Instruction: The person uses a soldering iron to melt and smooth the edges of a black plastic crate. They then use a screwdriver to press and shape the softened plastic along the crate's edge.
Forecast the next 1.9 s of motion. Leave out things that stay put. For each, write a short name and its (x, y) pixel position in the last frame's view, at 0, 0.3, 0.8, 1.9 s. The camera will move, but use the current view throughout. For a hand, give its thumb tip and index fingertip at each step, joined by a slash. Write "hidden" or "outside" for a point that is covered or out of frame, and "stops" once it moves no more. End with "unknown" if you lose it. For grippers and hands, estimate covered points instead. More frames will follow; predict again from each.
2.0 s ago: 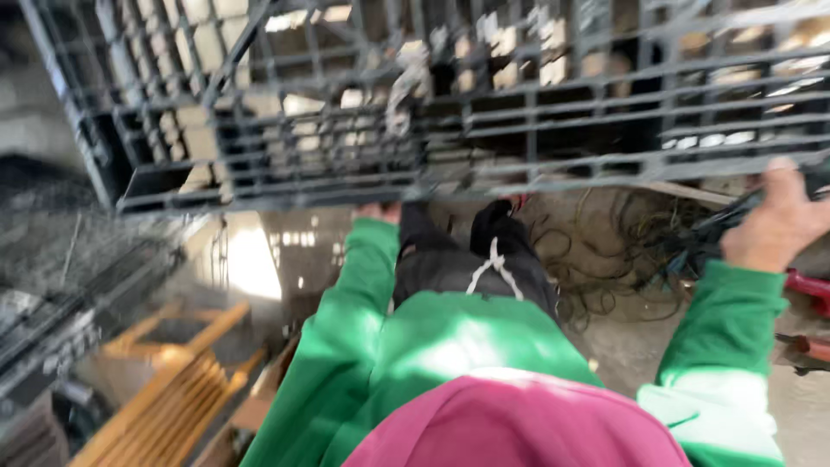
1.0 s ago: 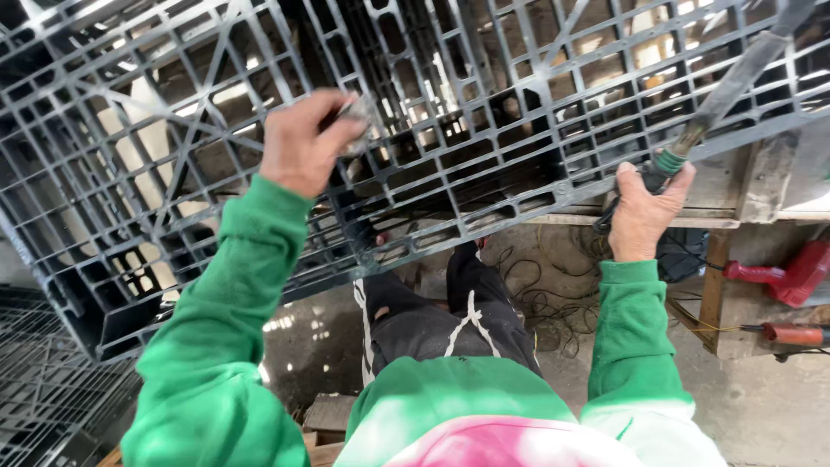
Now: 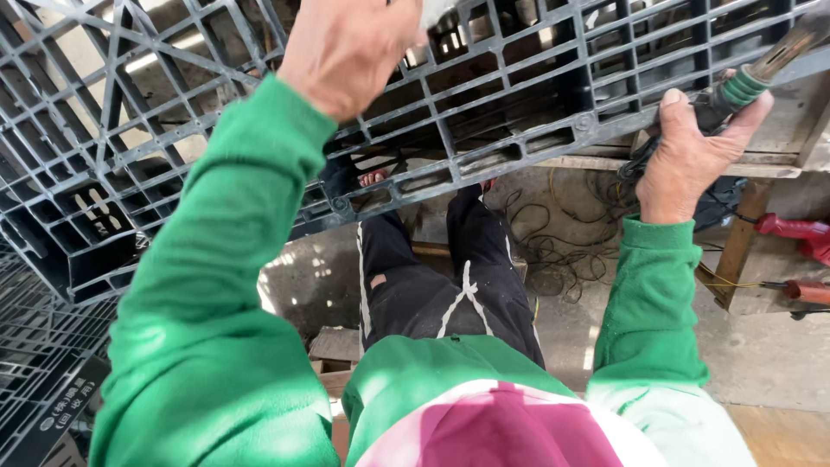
soldering iron with green handle: (781, 58) (592, 171) (502, 228) (458, 270)
right hand: (672, 101)/(725, 83) (529, 223)/(556, 205) (462, 247)/(474, 223) (446, 310)/(454, 283)

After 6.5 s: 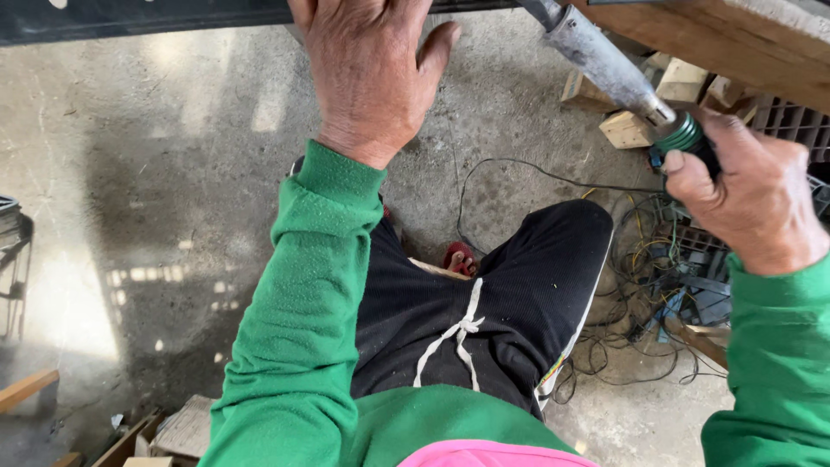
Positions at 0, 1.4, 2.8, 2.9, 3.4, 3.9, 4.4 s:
soldering iron with green handle: (635, 93) (605, 76) (762, 191) (763, 185) (771, 148) (731, 8) (686, 7)
left hand: (456, 27)/outside (449, 32)/outside (586, 7)/outside (590, 9)/outside (578, 12)/outside outside/(552, 15) (516, 23)/(531, 41)
right hand: (668, 148)/(696, 110) (633, 152)/(637, 128) (719, 285)/(674, 239) (711, 272)/(663, 224) (628, 172)/(655, 161) outside (614, 10)/(652, 2)

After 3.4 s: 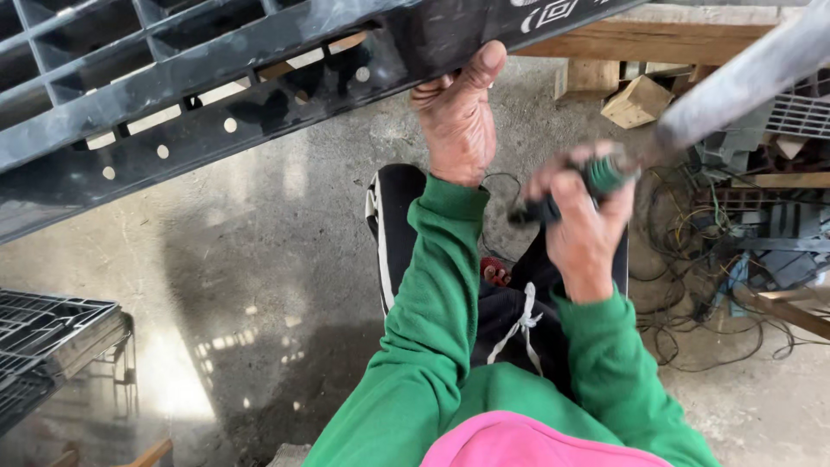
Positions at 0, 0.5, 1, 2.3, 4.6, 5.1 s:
soldering iron with green handle: (681, 130) (607, 24) (575, 30) outside hidden outside
left hand: (480, 64)/(462, 58) (451, 64)/(461, 72) (434, 87)/(454, 92) outside outside outside
right hand: (564, 178)/(590, 161) (514, 39)/(562, 19) (514, 50)/(546, 33) outside unknown

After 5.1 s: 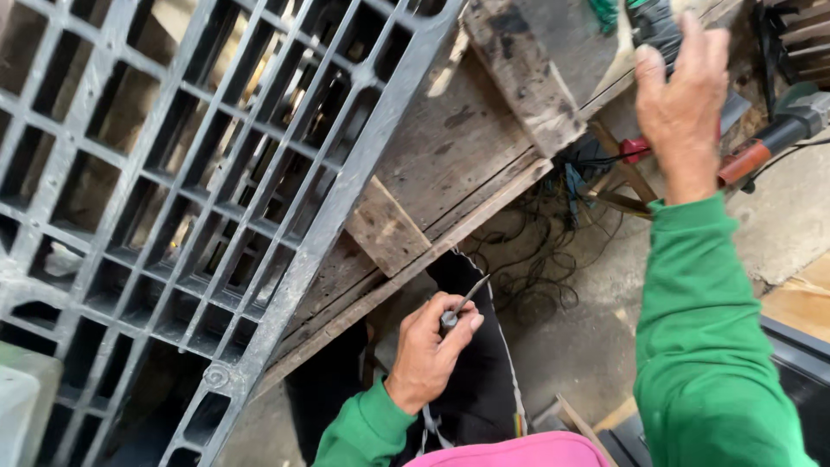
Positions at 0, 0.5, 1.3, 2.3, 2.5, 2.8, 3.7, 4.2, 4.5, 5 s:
dark-handled screwdriver: (459, 307) (404, 356) outside outside outside outside outside outside outside outside
left hand: (477, 318)/(468, 306) (408, 363)/(417, 355) (227, 465)/(236, 447) outside outside outside outside (227, 455)/(224, 453) outside/(226, 458) (228, 463)/(232, 452)
right hand: (649, 65)/(682, 23) (465, 308)/(463, 291) outside/(298, 463) outside outside outside outside outside outside outside

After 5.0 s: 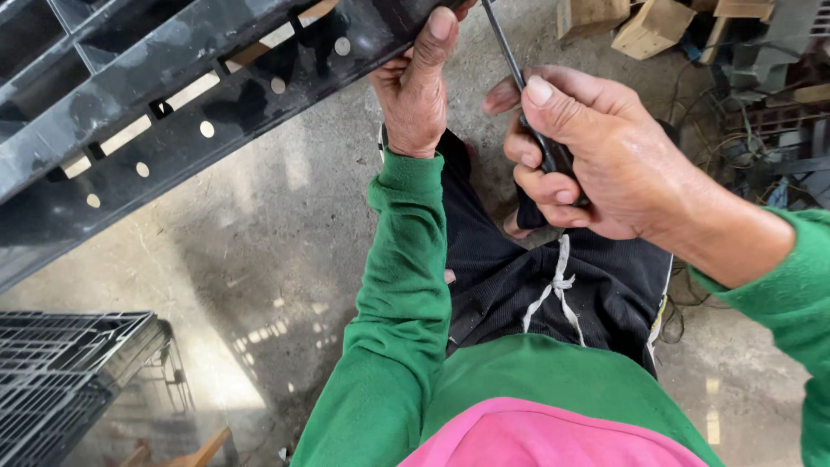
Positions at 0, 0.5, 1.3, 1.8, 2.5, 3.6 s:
dark-handled screwdriver: (524, 91) (595, 51) (461, 91) (522, 91) (579, 72) (561, 197)
left hand: (439, 40)/(446, 39) (435, 41)/(446, 16) (433, 33)/(426, 22) (442, 44)/(434, 26) (446, 49)/(440, 35) (466, 17)/(468, 21)
right hand: (538, 89)/(498, 107) (600, 46)/(561, 82) (472, 102)/(436, 96) (530, 80)/(493, 93) (584, 65)/(538, 82) (570, 195)/(549, 203)

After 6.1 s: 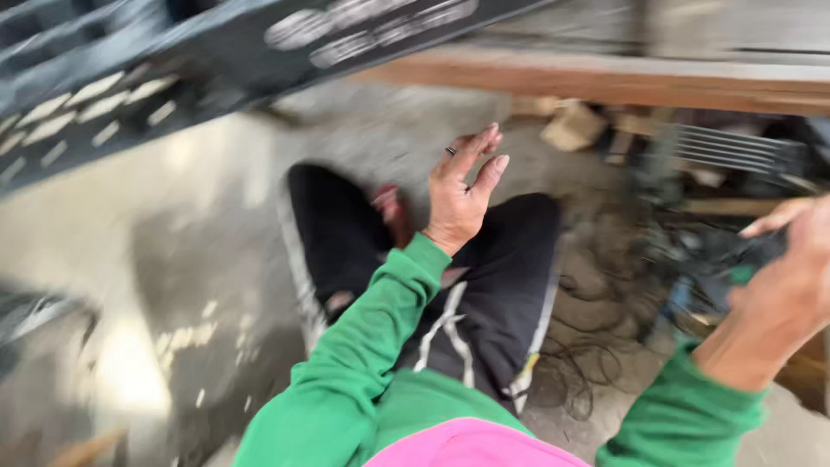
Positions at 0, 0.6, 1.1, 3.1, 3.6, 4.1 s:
soldering iron with green handle: (765, 257) (414, 202) (395, 175) (382, 153) (381, 153) (397, 165)
left hand: (499, 154)/(490, 121) (289, 121)/(201, 91) (304, 83)/(210, 47) unknown
right hand: (744, 208)/(796, 212) (408, 257)/(424, 233) (397, 223)/(414, 206) (384, 204)/(394, 198) (382, 205)/(391, 198) (395, 212)/(401, 212)

